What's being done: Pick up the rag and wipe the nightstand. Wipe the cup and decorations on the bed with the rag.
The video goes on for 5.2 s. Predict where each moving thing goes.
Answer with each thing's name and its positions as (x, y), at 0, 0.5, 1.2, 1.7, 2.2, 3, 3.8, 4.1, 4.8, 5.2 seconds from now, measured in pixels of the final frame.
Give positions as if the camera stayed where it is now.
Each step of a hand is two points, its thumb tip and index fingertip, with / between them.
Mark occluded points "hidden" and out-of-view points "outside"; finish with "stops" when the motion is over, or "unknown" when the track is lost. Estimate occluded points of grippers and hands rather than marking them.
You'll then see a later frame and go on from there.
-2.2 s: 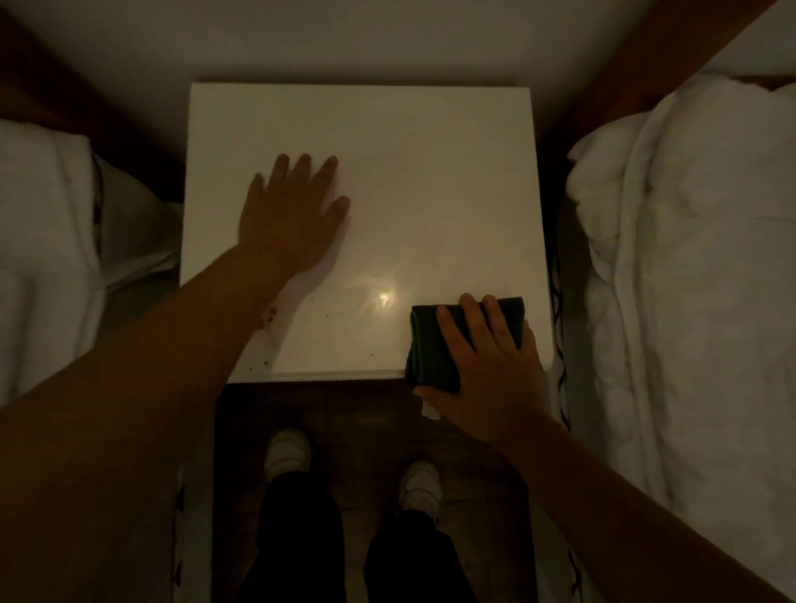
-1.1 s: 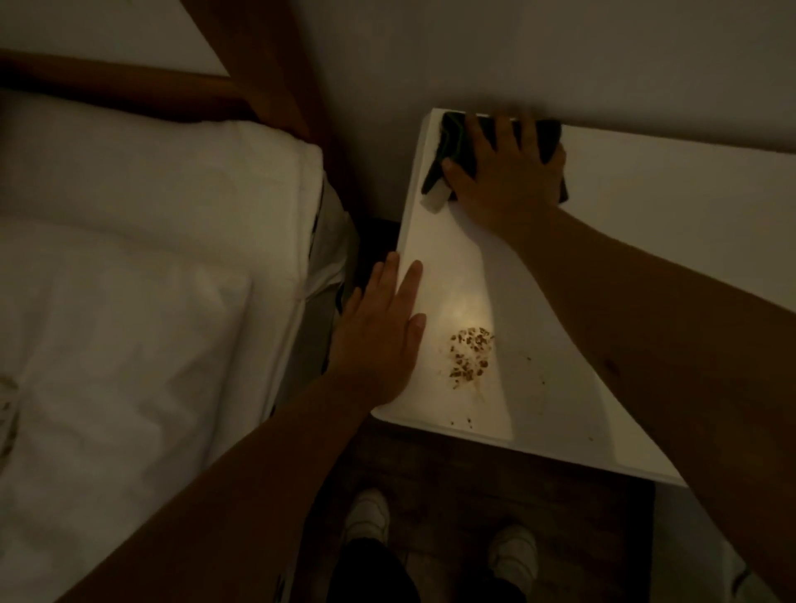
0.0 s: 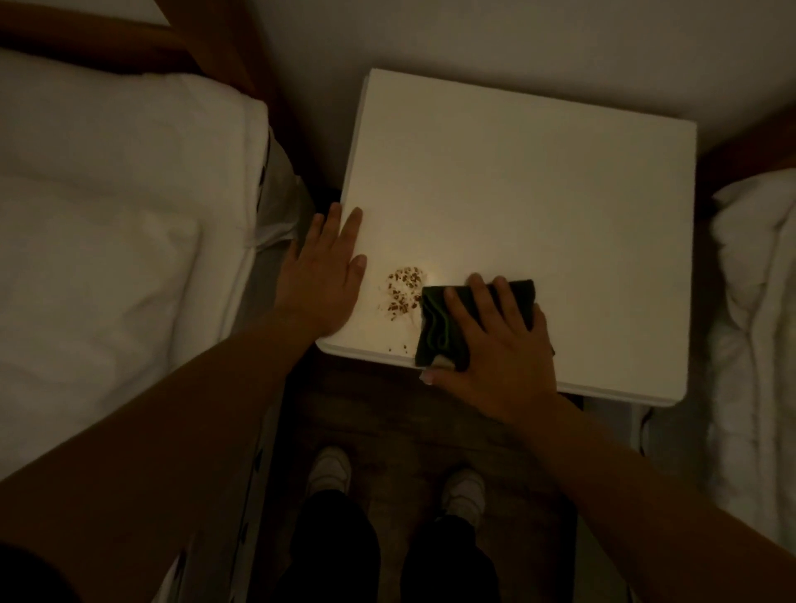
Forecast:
dark green rag: (479, 326) (457, 298) (420, 234) (408, 337) (443, 396) (407, 338) (519, 292) (451, 314) (216, 471) outside
left hand: (361, 253)/(354, 208) (360, 254)/(352, 208) (359, 255)/(352, 208) (358, 252)/(352, 210) (359, 252)/(352, 209) (355, 247)/(353, 211) (359, 251)/(353, 209) (360, 253)/(348, 210) (189, 532)/(154, 472) outside
right hand: (427, 365)/(452, 292) (461, 308)/(454, 250) (364, 264)/(386, 204) (384, 389)/(374, 313) (450, 406)/(429, 350) (386, 373)/(376, 342) (477, 297)/(533, 234) (392, 369)/(424, 284) (226, 490)/(171, 431) outside

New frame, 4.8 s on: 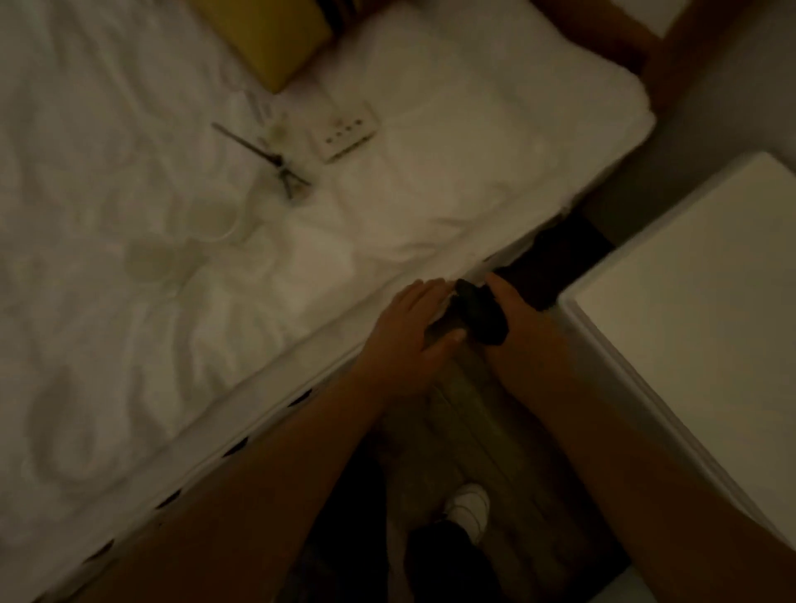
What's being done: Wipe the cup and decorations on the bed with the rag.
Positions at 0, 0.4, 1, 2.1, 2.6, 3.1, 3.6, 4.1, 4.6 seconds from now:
dark green rag: (478, 313) (251, 355) (171, 290) (133, 275) (97, 280) (121, 256) (68, 254) (128, 271) (88, 261)
white mug: (152, 264) (152, 264) (152, 264) (103, 315) (85, 311) (83, 300) (72, 288) (95, 319) (112, 296)
left hand: (461, 330)/(448, 282) (257, 363)/(256, 338) (140, 285)/(101, 256) (93, 322)/(82, 304) (47, 310)/(96, 300) (32, 298)/(86, 288) (80, 295)/(39, 263) (120, 354)/(58, 275) (85, 273)/(103, 265)
right hand: (467, 330)/(481, 268) (237, 379)/(225, 286) (167, 298)/(163, 258) (138, 289)/(120, 256) (113, 300)/(92, 263) (117, 280)/(117, 244) (84, 278)/(54, 235) (125, 281)/(111, 262) (101, 277)/(70, 243)

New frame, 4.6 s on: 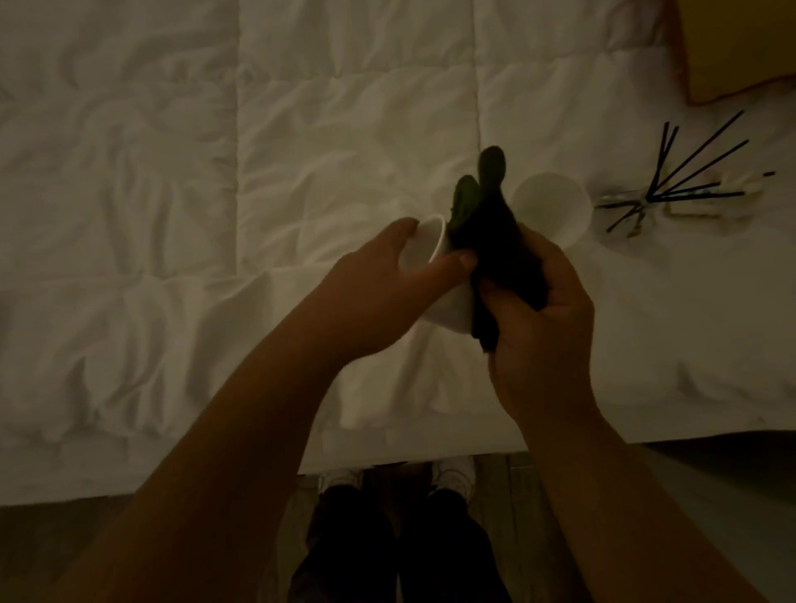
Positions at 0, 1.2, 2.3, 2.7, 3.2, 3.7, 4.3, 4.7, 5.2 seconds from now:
dark green rag: (495, 246) (500, 256) (458, 261) (571, 295) (645, 251) (597, 226) (653, 298) (593, 256) (610, 292)
white mug: (439, 274) (418, 246) (432, 278) (423, 208) stops
white mug: (552, 210) (552, 210) (552, 210) (552, 210) (552, 210) (565, 244) (564, 251) (552, 299) (539, 236)
left hand: (474, 255)/(428, 215) (424, 274)/(386, 211) (454, 305)/(434, 194) (450, 244)/(398, 155) (588, 260)/(548, 151) (587, 269)/(605, 136) (611, 289)/(542, 178) (550, 300)/(550, 228) (520, 225)/(507, 204)
right hand: (483, 268)/(502, 216) (474, 257)/(483, 221) (474, 305)/(442, 264) (565, 309)/(575, 256) (637, 265)/(661, 212) (593, 252)/(569, 208) (640, 309)/(665, 263) (594, 278)/(593, 218) (584, 308)/(608, 253)

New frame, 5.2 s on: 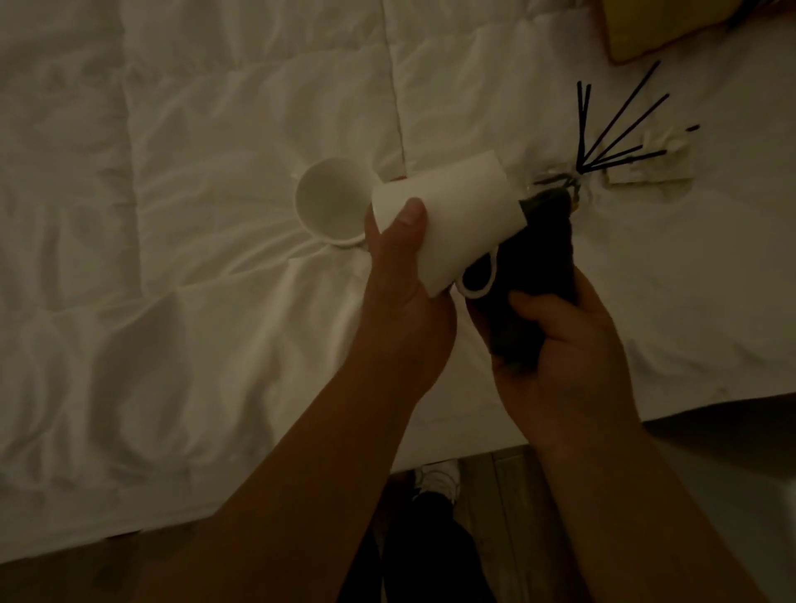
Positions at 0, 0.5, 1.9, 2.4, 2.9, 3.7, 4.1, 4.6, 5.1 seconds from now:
dark green rag: (529, 276) (476, 215) (534, 231) (590, 302) (688, 270) (688, 212) (717, 158) (755, 165) (730, 177)
white mug: (450, 220) (452, 318) (443, 270) (437, 147) (429, 183) stops
reed diffuser with white flower: (568, 182) (568, 182) (568, 182) (568, 182) (568, 182) (644, 172) (754, 158) (727, 152) (680, 181)
left hand: (414, 210)/(413, 188) (478, 313)/(429, 261) (419, 247)/(440, 218) (506, 145)/(435, 91) (605, 172)/(565, 91) (660, 188)/(669, 170) (754, 185)/outside (733, 164)/outside (712, 198)/(694, 149)
right hand: (504, 296)/(520, 232) (499, 257)/(479, 189) (517, 300)/(514, 234) (598, 352)/(587, 275) (675, 316)/(707, 246) (677, 228)/(721, 149) (713, 166)/(718, 120) (740, 164)/(736, 153) (734, 151)/(715, 147)

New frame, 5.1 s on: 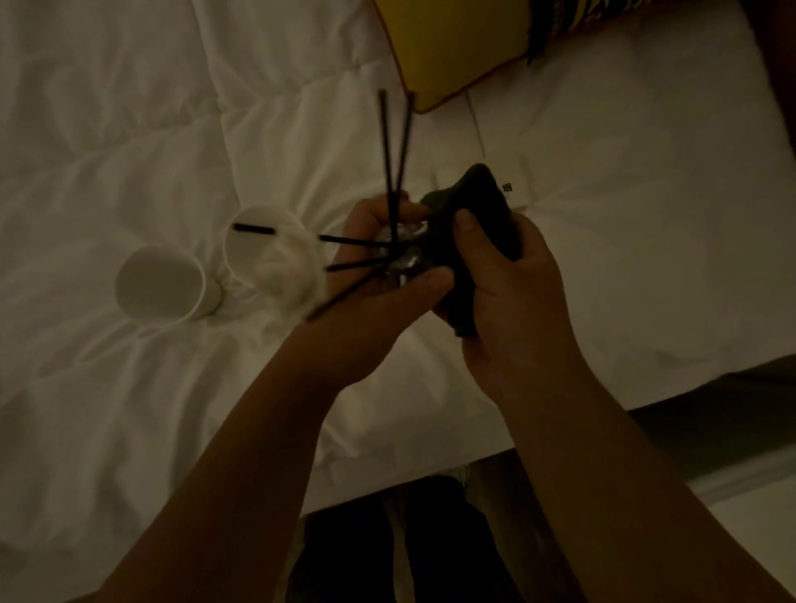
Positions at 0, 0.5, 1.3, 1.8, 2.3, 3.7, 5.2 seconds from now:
dark green rag: (470, 239) (458, 239) (458, 261) (461, 305) (503, 242) (653, 252) (632, 242)
reed diffuser with white flower: (409, 255) (388, 256) (383, 256) (399, 301) (393, 257) (396, 227) (396, 227)
no-smoking sign: (498, 180) (498, 180) (498, 180) (498, 180) (498, 180) (509, 209) (519, 301)
left hand: (435, 270)/(420, 221) (425, 253)/(410, 193) (404, 247)/(384, 201) (402, 299)/(420, 248) (413, 251)/(415, 220) (518, 217)/(499, 197) (547, 281)/(539, 265)
right hand: (458, 219)/(459, 209) (445, 214)/(450, 197) (437, 262)/(451, 224) (472, 278)/(434, 255) (502, 229)/(515, 210) (663, 241)/(671, 220) (617, 238)/(645, 193)

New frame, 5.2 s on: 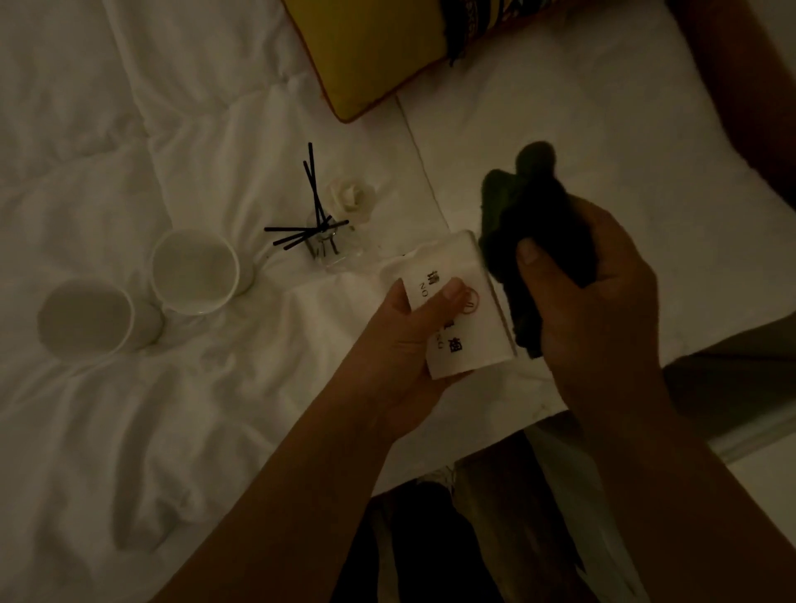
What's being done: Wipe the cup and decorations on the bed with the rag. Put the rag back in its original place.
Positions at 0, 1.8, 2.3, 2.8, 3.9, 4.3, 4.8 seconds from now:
dark green rag: (537, 239) (529, 322) (427, 351) hidden hidden hidden hidden
no-smoking sign: (453, 305) hidden (406, 215) (406, 215) hidden hidden hidden
right hand: (525, 236)/(541, 189) (519, 347)/(527, 293) (440, 409)/(424, 336) unknown

